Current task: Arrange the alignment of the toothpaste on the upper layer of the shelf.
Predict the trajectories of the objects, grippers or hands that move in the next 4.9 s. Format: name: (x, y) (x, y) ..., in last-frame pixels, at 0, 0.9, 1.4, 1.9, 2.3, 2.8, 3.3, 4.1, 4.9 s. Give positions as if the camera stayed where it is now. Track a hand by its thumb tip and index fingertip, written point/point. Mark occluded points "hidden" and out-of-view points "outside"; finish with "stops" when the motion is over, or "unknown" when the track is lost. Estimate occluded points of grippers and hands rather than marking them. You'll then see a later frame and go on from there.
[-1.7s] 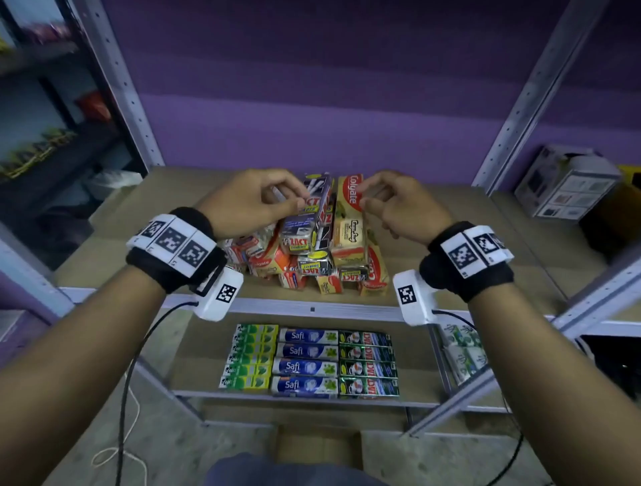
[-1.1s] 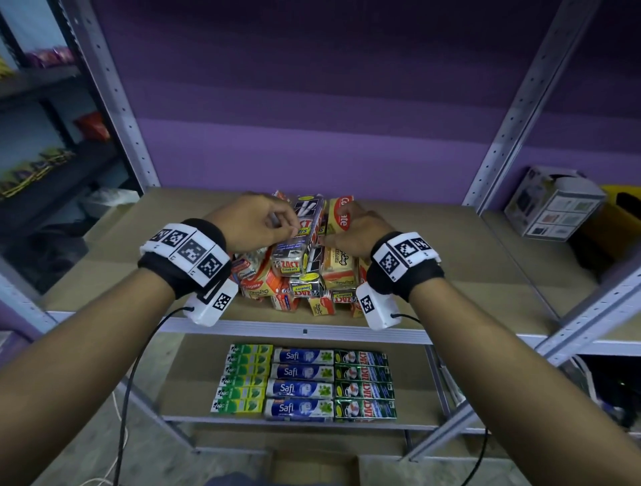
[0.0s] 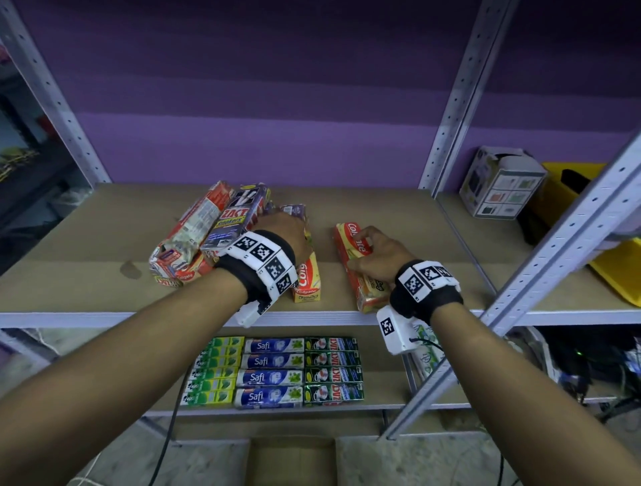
red and cream Colgate box: (361, 266) (352, 268) (353, 271) (356, 268) (355, 268) (380, 263) (390, 216) (363, 246) (361, 243)
red and cream Colgate box: (307, 271) (307, 271) (307, 271) (307, 271) (303, 258) (311, 256) (358, 265) stops
dark purple Zact box: (236, 219) (235, 196) (224, 202) (212, 206) stops
dark purple Zact box: (285, 225) (235, 229) stops
left hand: (310, 243)/(292, 224) (255, 193)/(243, 164) (229, 206)/(222, 188) (287, 215)/(283, 199) (327, 260)/(311, 238) (325, 269)/(314, 242) (336, 284)/(358, 258) (329, 283)/(328, 253) (328, 279)/(324, 258)
right hand: (344, 263)/(352, 238) (324, 242)/(327, 226) (328, 241)/(329, 231) (349, 262)/(359, 240) (343, 269)/(358, 242) (376, 264)/(375, 239) (401, 227)/(387, 202) (374, 256)/(347, 242) (392, 274)/(374, 245)

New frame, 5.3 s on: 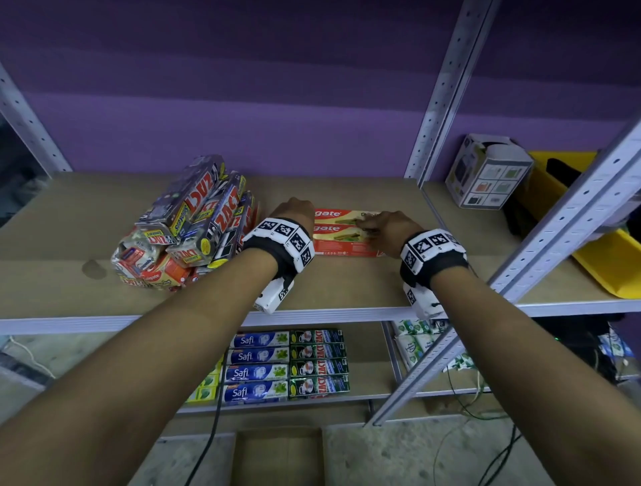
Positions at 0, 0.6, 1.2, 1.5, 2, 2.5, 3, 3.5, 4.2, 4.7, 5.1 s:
red and cream Colgate box: (343, 240) (345, 230) (329, 225) stops
red and white Pepsodent box: (138, 251) (138, 251) (138, 251) (138, 251) (138, 251) (136, 224) (138, 216) (82, 213) (40, 255) (55, 250) (59, 247)
dark purple Zact box: (181, 199) (181, 199) (181, 199) (181, 199) (176, 206) (183, 211) (188, 204) (139, 200) (96, 251) (105, 258) hidden
left hand: (307, 233)/(303, 221) (309, 232)/(301, 226) (272, 189)/(270, 184) (187, 178)/(192, 179) (108, 203)/(121, 207) (138, 215)/(141, 222) (152, 223)/(151, 218) (88, 214)/(100, 207) (45, 258)/(55, 254) (59, 255)/(70, 247) (67, 236)/(75, 226)
right hand: (372, 240)/(358, 221) (371, 232)/(359, 212) (343, 206)/(337, 192) (301, 183)/(284, 180) (173, 183)/(178, 165) (161, 181)/(170, 186) (176, 180)/(179, 172) (120, 183)/(118, 171) (72, 234)/(81, 235) (79, 246)/(97, 239) unknown

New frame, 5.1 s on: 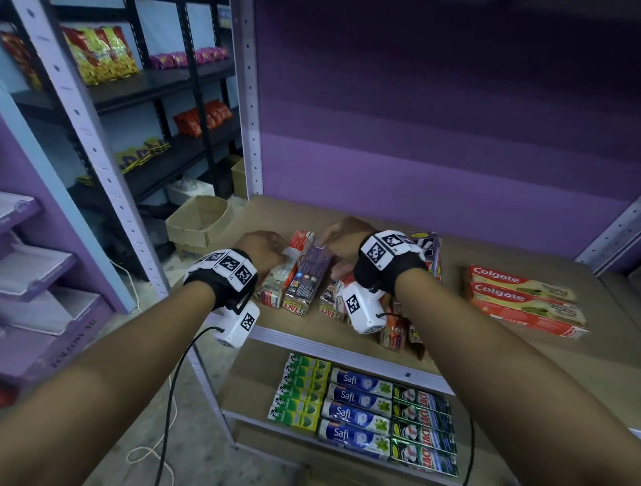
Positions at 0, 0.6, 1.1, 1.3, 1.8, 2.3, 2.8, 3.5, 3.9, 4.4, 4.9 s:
red and cream Colgate box: (389, 289) (389, 289) (389, 289) (389, 289) (389, 289) (389, 289) (401, 298) (409, 298) (476, 268) (564, 293) (572, 329)
red and white Pepsodent box: (283, 269) hidden hidden hidden (283, 270) (285, 270) hidden hidden hidden (330, 286) (330, 286)
dark purple Zact box: hidden hidden hidden (313, 280) (302, 296) stops
dark purple Zact box: (426, 253) (410, 287) (420, 287) (409, 281) (314, 269) (308, 269) (313, 272) (328, 267) stops
black and purple Zact box: (433, 324) (433, 324) (433, 324) (433, 324) (433, 324) (433, 324) (433, 324) (433, 324) (433, 324) (445, 312) (437, 295)
red, white and blue toothpaste box: (374, 284) (374, 284) (374, 284) (374, 284) (374, 284) (374, 284) (374, 284) (382, 283) (387, 289) hidden hidden
left hand: (285, 258)/(287, 250) (377, 261)/(372, 251) (365, 260)/(362, 250) (336, 253)/(333, 246) (274, 273)/(280, 258) (273, 270)/(281, 257) (340, 250)/(340, 242) (350, 276)/(351, 264) (374, 269)/(379, 262) (459, 288)/(431, 274) (441, 282)/(423, 249)

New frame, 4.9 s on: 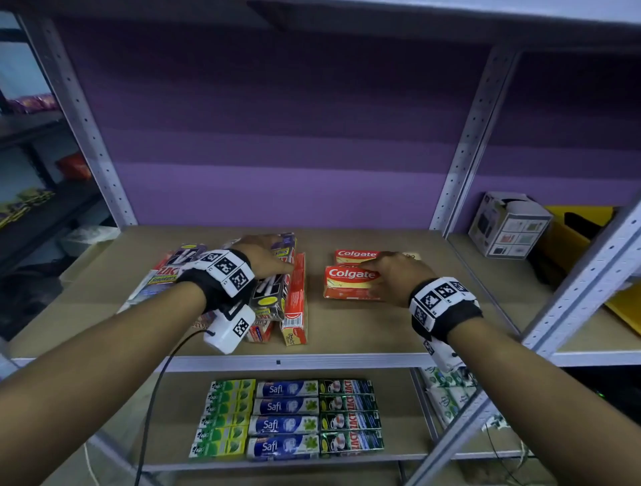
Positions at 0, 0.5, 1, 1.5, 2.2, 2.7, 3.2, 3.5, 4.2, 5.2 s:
red and cream Colgate box: (367, 281) (375, 289) (378, 290) (382, 291) (392, 293) (392, 293) (392, 293) (392, 293) (402, 300) (388, 297)
red and cream Colgate box: (295, 299) (295, 299) (295, 299) (300, 298) (336, 249) (366, 264) (389, 287) (397, 318) (409, 335) (404, 335)
black and purple Zact box: (274, 281) (253, 280) (254, 277) stops
left hand: (292, 269)/(280, 243) (273, 267)/(262, 241) (297, 272)/(287, 260) (316, 294)/(301, 275) (332, 259)/(322, 245) (330, 249)/(319, 228) (350, 276)/(339, 258) (362, 322)/(343, 306) (362, 334)/(356, 320) (361, 333)/(337, 284)
right hand: (368, 287)/(357, 264) (377, 294)/(365, 275) (381, 298)/(366, 273) (383, 294)/(366, 272) (359, 269)/(356, 263) (396, 276)/(387, 264) (415, 320)/(403, 285) (431, 333)/(410, 302) (412, 299)/(407, 295) (372, 275)/(363, 257)

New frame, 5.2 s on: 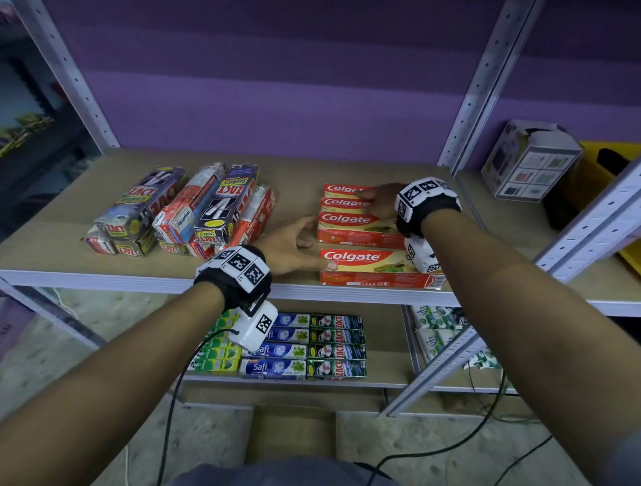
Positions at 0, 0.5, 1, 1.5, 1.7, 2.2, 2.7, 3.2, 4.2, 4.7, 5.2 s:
red and cream Colgate box: (365, 191) (366, 202) (369, 208) (367, 207) (366, 207) (357, 202) stops
red and cream Colgate box: (365, 204) (367, 215) (368, 221) (367, 221) (367, 222) (363, 219) stops
red and cream Colgate box: (369, 228) (372, 235) (371, 240) stops
red and cream Colgate box: (379, 268) (379, 269) (378, 271) (378, 272) (378, 272) (365, 265) stops
black and purple Zact box: (227, 203) (227, 203) (227, 203) (227, 203) (227, 203) (227, 203) (227, 203) (227, 207) (184, 204) (170, 207) (164, 200)
red, white and blue toothpaste box: (189, 202) (189, 202) (189, 202) (189, 202) (189, 202) (189, 202) (183, 204) (180, 203) (109, 173) (76, 181) (83, 187)
left hand: (336, 265)/(319, 216) (337, 267)/(321, 223) (339, 266)/(335, 224) (338, 266)/(340, 224) (338, 264)/(339, 222) (274, 213)/(277, 208) (187, 190)/(188, 185) (186, 195)/(186, 189) (133, 173)/(128, 157) (96, 175)/(100, 166) (108, 185)/(114, 181)
right hand: (361, 209)/(354, 190) (364, 220)/(360, 200) (366, 224)/(361, 204) (365, 224)/(358, 204) (364, 224)/(356, 204) (344, 210)/(334, 204) (250, 194)/(245, 177) (222, 195)/(214, 186) (170, 193)/(178, 181) (158, 197)/(175, 176) (160, 199)/(175, 177)

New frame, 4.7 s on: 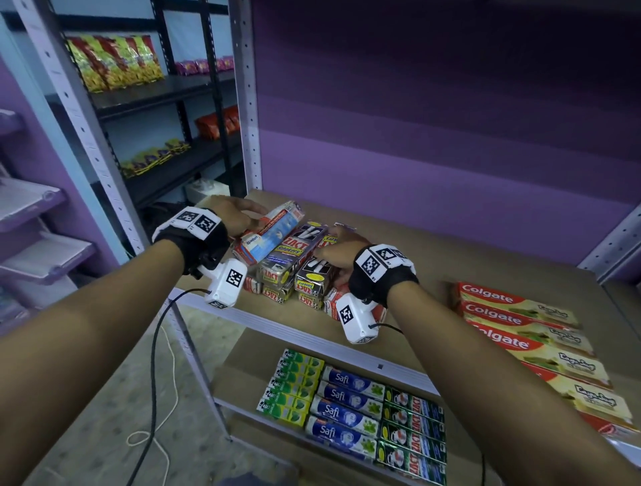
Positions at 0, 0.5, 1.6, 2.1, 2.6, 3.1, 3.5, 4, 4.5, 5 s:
black and purple Zact box: (320, 265) (316, 256) (329, 260) (328, 260) (332, 245) stops
red, white and blue toothpaste box: (268, 233) (271, 239) (286, 241) stops
red and white Pepsodent box: (373, 311) (373, 311) (374, 298) (381, 299) (417, 287) (441, 274) (448, 264) (446, 258) (438, 255) (447, 256)
red and white Pepsodent box: (338, 299) (338, 299) (338, 299) (338, 299) (338, 299) (367, 283) (369, 279) (371, 283) (383, 289) (404, 301)
left hand: (265, 223)/(268, 214) (269, 231)/(271, 227) (337, 262)/(335, 247) (334, 263)/(334, 250) (353, 273)/(352, 249) (357, 290)/(365, 260) (353, 302)/(371, 257) (367, 291)/(367, 263) (361, 285)/(380, 269) (384, 293)/(388, 279)
right hand: (311, 252)/(322, 232) (311, 254)/(321, 233) (382, 287)/(372, 278) (355, 307)/(371, 292) (411, 286)/(417, 280) (455, 263)/(453, 257) (461, 248)/(451, 218) (439, 256)/(475, 233) (432, 259)/(452, 230) (443, 260)/(463, 232)

